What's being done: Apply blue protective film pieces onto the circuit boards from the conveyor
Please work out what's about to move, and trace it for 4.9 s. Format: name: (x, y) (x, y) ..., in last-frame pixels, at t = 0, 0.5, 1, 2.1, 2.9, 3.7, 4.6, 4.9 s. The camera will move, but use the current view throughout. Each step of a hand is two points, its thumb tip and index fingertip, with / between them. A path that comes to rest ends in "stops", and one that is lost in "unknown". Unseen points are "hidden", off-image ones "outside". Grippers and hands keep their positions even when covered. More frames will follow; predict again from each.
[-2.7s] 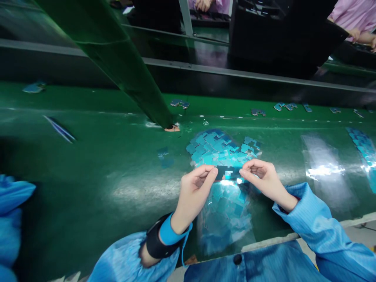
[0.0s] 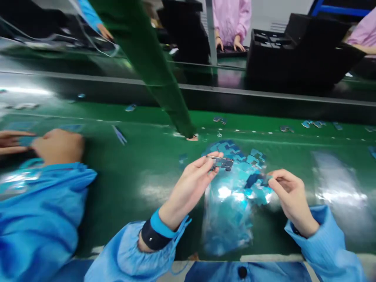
circuit board: (220, 163) (227, 168) (229, 167) (240, 182) stops
blue film piece: (257, 181) (247, 171) (245, 178) (241, 183) (242, 184) (242, 184) (241, 181) (240, 181)
left hand: (215, 158)/(218, 154) (225, 172)/(230, 169) (226, 169)/(227, 163) (231, 186)/(239, 174) (237, 192)/(239, 177) (237, 189)/(239, 176) (239, 186)/(240, 175) (239, 185)/(239, 175)
right hand: (265, 180)/(267, 181) (259, 179)/(259, 181) (256, 179)/(257, 180) (251, 183)/(253, 181) stops

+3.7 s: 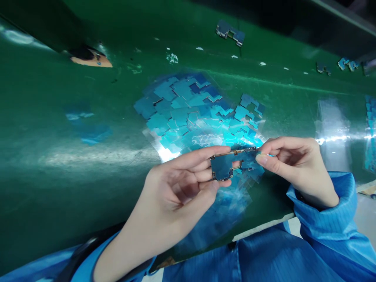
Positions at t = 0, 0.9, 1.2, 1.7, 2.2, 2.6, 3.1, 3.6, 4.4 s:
circuit board: (234, 164) (233, 163) (231, 163) (226, 163) (223, 164) (221, 153) (223, 157) (193, 140) (197, 143)
blue film piece: (235, 164) (233, 162) (231, 162) (226, 162) (223, 162) (221, 151) (221, 155) (192, 143) (197, 146)
left hand: (229, 179)/(231, 150) (232, 171)/(232, 149) (231, 169)/(230, 149) (231, 168)/(228, 149) (233, 166)/(227, 150) (226, 162)/(222, 143) (245, 186)/(243, 189) (223, 163)/(206, 154) (228, 172)/(214, 142)
right hand: (254, 161)/(260, 160) (254, 161)/(257, 162) (253, 163)/(257, 163) (250, 163)/(255, 162) (253, 158)/(258, 155) (253, 156)/(248, 157) (250, 157)/(246, 154) (248, 157)/(240, 155) (245, 155)/(237, 154)

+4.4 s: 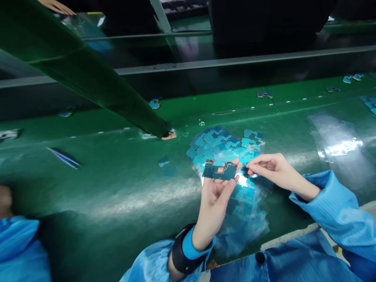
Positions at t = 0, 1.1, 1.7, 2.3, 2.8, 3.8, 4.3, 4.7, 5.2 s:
circuit board: (220, 170) (217, 96) (229, 94) stops
blue film piece: (220, 172) (217, 96) (229, 94) stops
clear plastic backing sheet: hidden (224, 218) (224, 218) (226, 199) (232, 202) (227, 180) (257, 179) (303, 160) (340, 146)
left hand: (236, 178)/(226, 162) (209, 161)/(211, 156) (199, 160)/(202, 157) (214, 156)/(221, 159) (240, 173)/(244, 168) (206, 143)/(206, 133) (254, 126)/(257, 121) (256, 135)/(255, 127) (295, 200)/(295, 205)
right hand: (248, 167)/(245, 168) (211, 86)/(211, 89) (241, 190)/(231, 174) (244, 201)/(229, 183) (236, 170)/(230, 166) (291, 132)/(277, 136) (286, 122)/(281, 126) unknown

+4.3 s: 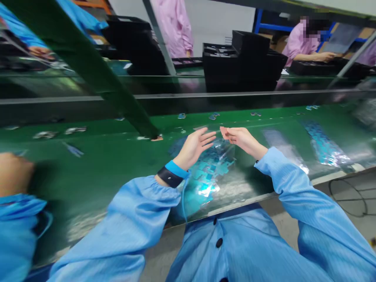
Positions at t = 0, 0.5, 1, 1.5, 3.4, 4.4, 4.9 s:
circuit board: (75, 131) (75, 131) (75, 131) (75, 131) (136, 142) (209, 174) (210, 175)
blue film piece: hidden hidden (210, 170) (191, 156) hidden (192, 161) (191, 161)
clear plastic backing sheet: (210, 168) (248, 158) (279, 149) stops
left hand: (204, 130)/(208, 128) (205, 136)/(208, 132) (208, 161)/(212, 168) (184, 161)/(190, 162) (115, 129)/(117, 127) (183, 161)/(187, 153) (184, 164)/(186, 154)

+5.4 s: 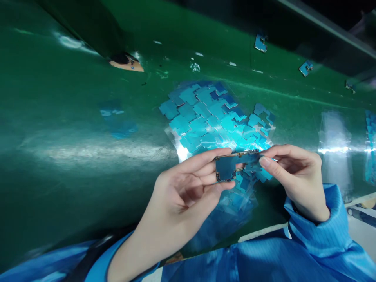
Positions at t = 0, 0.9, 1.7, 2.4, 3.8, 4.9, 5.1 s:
blue film piece: (239, 164) (238, 162) (239, 161) (240, 160) (239, 161) (244, 157) (246, 156)
left hand: (238, 179)/(235, 151) (237, 177)/(235, 151) (232, 177)/(235, 152) (232, 176)/(233, 151) (220, 176)/(229, 152) (228, 173)/(232, 153) (229, 169)/(230, 151)

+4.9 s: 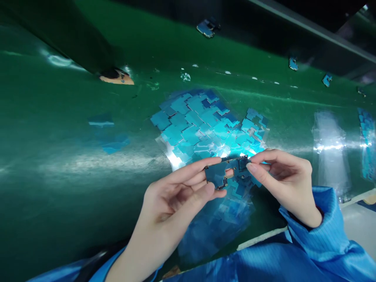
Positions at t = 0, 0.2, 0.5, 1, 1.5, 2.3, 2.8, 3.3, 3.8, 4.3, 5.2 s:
circuit board: (227, 172) (227, 170) (230, 170) (232, 170) (234, 171) (226, 175) (210, 173) (279, 46) (295, 44) stops
blue film piece: (227, 169) (227, 168) (230, 168) (232, 168) (234, 169) (226, 172) (207, 169) (279, 46) (295, 44) stops
blue film piece: hidden hidden hidden hidden hidden hidden hidden hidden hidden (224, 157) (232, 185)
left hand: (219, 181)/(222, 161) (221, 177)/(221, 158) (222, 177)/(221, 158) (221, 178)/(219, 161) (210, 182)/(215, 160) (216, 169)/(217, 155) (205, 158)/(207, 136) (155, 140)/(164, 123) (157, 139)/(165, 125) (230, 178)/(230, 180) (223, 195)/(230, 201)
right hand: (247, 168)/(249, 166) (247, 168)/(248, 166) (247, 167)/(247, 165) (248, 166)/(250, 164) (255, 158)/(253, 154) (247, 162)/(239, 164) (236, 150)/(234, 151) (284, 34)/(274, 55) (229, 172)/(242, 125) (230, 179)/(216, 158) (239, 186)/(232, 174)

